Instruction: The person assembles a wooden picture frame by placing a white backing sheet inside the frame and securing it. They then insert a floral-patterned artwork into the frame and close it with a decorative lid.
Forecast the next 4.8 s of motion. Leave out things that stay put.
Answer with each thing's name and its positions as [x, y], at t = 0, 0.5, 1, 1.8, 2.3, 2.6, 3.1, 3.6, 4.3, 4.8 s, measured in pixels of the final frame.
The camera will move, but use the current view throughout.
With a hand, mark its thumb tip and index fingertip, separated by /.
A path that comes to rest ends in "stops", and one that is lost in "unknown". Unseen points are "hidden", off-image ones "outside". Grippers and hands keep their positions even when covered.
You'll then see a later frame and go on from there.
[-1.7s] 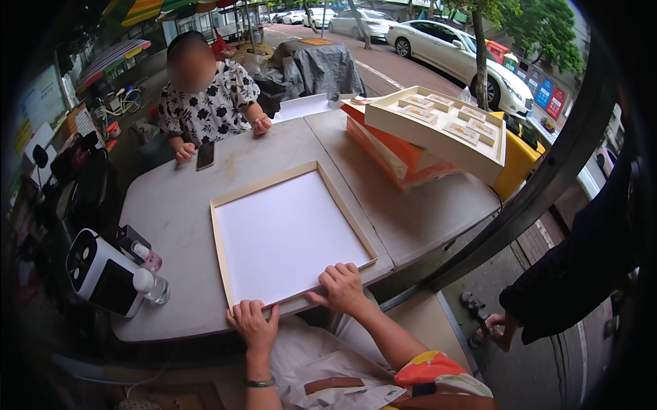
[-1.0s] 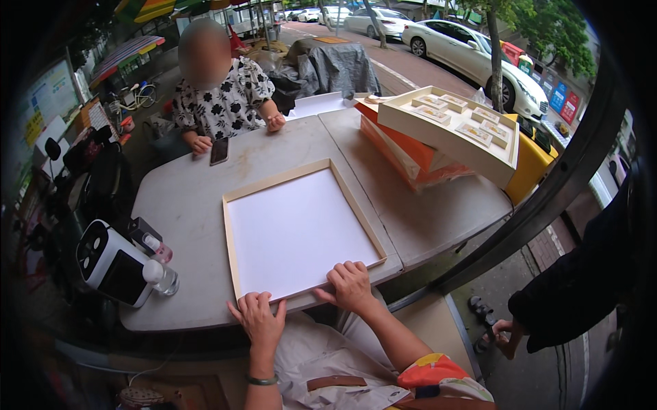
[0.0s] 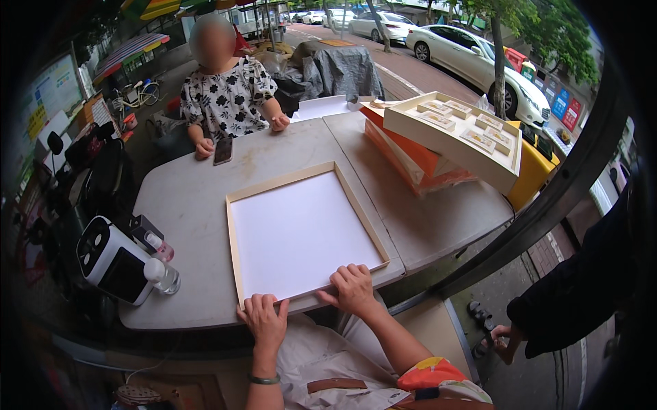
right hand: [319, 291]/[338, 285] [306, 299]/[313, 290] [302, 296]/[312, 291] [307, 295]/[326, 289] stops

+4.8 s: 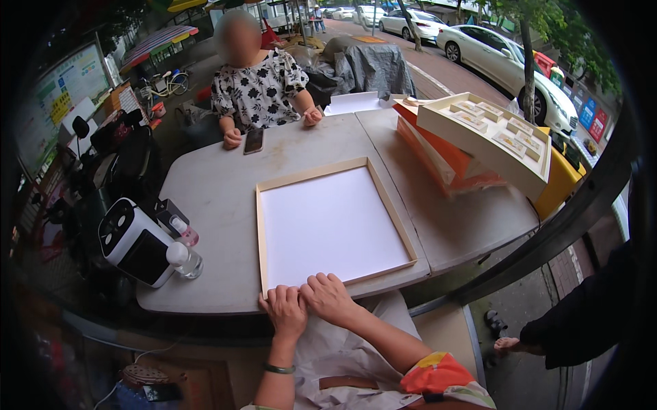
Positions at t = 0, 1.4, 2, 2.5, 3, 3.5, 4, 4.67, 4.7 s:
right hand: [307, 296]/[310, 294] [324, 290]/[322, 285] [313, 295]/[315, 292] [313, 295]/[316, 293] [309, 292]/[311, 290] [310, 291]/[314, 291] [312, 291]/[320, 289] stops

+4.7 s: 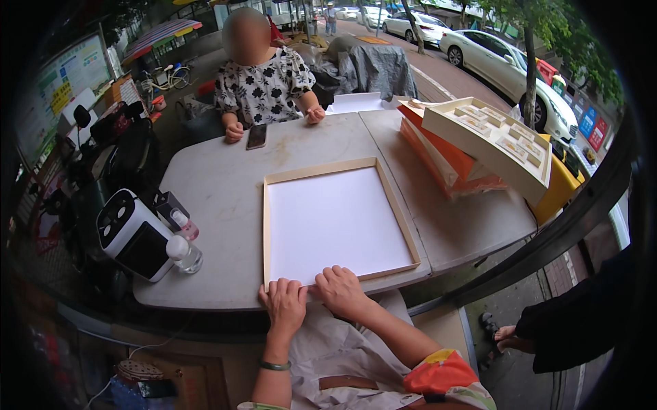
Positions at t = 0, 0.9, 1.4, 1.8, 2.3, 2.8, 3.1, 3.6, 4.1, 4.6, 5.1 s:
left hand: [303, 288]/[298, 288] [308, 289]/[299, 289] [310, 291]/[299, 290] [310, 290]/[300, 289] [311, 290]/[300, 289] [310, 291]/[300, 289] [309, 291]/[299, 290] [309, 290]/[299, 290] [303, 287]/[293, 288] [295, 283]/[283, 285] [296, 287]/[285, 288]
right hand: [313, 288]/[323, 286] [329, 286]/[341, 284] [348, 283]/[362, 281] [368, 280]/[381, 278] [381, 280]/[389, 277] [389, 276]/[399, 272] [387, 276]/[399, 272] [393, 275]/[403, 269] [389, 273]/[401, 268] [381, 268]/[394, 263] [377, 270]/[390, 266]

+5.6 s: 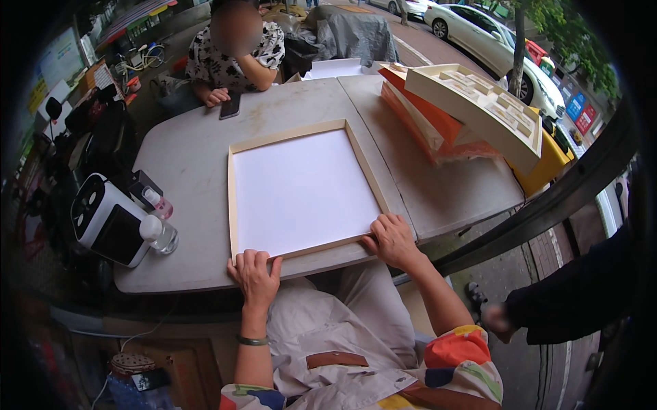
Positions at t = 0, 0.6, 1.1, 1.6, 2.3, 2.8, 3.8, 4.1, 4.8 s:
shallow cream box lid with white interior: [303, 191] [304, 189] [305, 190] [304, 189] [301, 186] [285, 187] [262, 166] [299, 176] [307, 206]
cream gift box tray with six floral packets: [478, 109] [478, 109] [478, 109] [482, 106] [478, 96] [455, 97] [325, 220] [339, 257] hidden
left hand: [277, 258]/[266, 260] [275, 259]/[263, 258] [273, 259]/[261, 258] [275, 259]/[263, 259] [272, 256]/[261, 257] [252, 261]/[242, 265] [223, 283]/[214, 287] [251, 283]/[236, 288] [277, 289]/[261, 290]
right hand: [364, 237]/[377, 233] [362, 238]/[373, 231] [371, 241]/[381, 219] [542, 150]/[528, 152] [515, 184]/[524, 166] [504, 192]/[516, 167] [408, 245]/[403, 217] [397, 244]/[393, 224] [403, 248]/[401, 238]

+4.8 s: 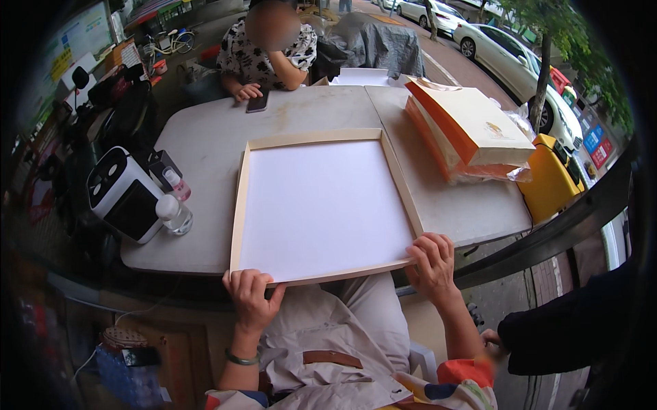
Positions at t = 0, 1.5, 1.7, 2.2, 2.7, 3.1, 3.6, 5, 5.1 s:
left hand: [285, 282]/[269, 281] [292, 285]/[279, 281] [293, 283]/[279, 280] [293, 282]/[279, 280] [299, 298]/[285, 294] [336, 296]/[330, 285] [347, 288]/[340, 289] [360, 288]/[359, 285] [345, 290]/[340, 285]
right hand: [410, 257]/[410, 247] [374, 275]/[397, 261] [372, 273]/[397, 261] [371, 268]/[397, 259] [377, 283]/[405, 275] [376, 282]/[403, 275] [374, 287]/[397, 277] [373, 285]/[381, 279] [372, 285]/[381, 279]

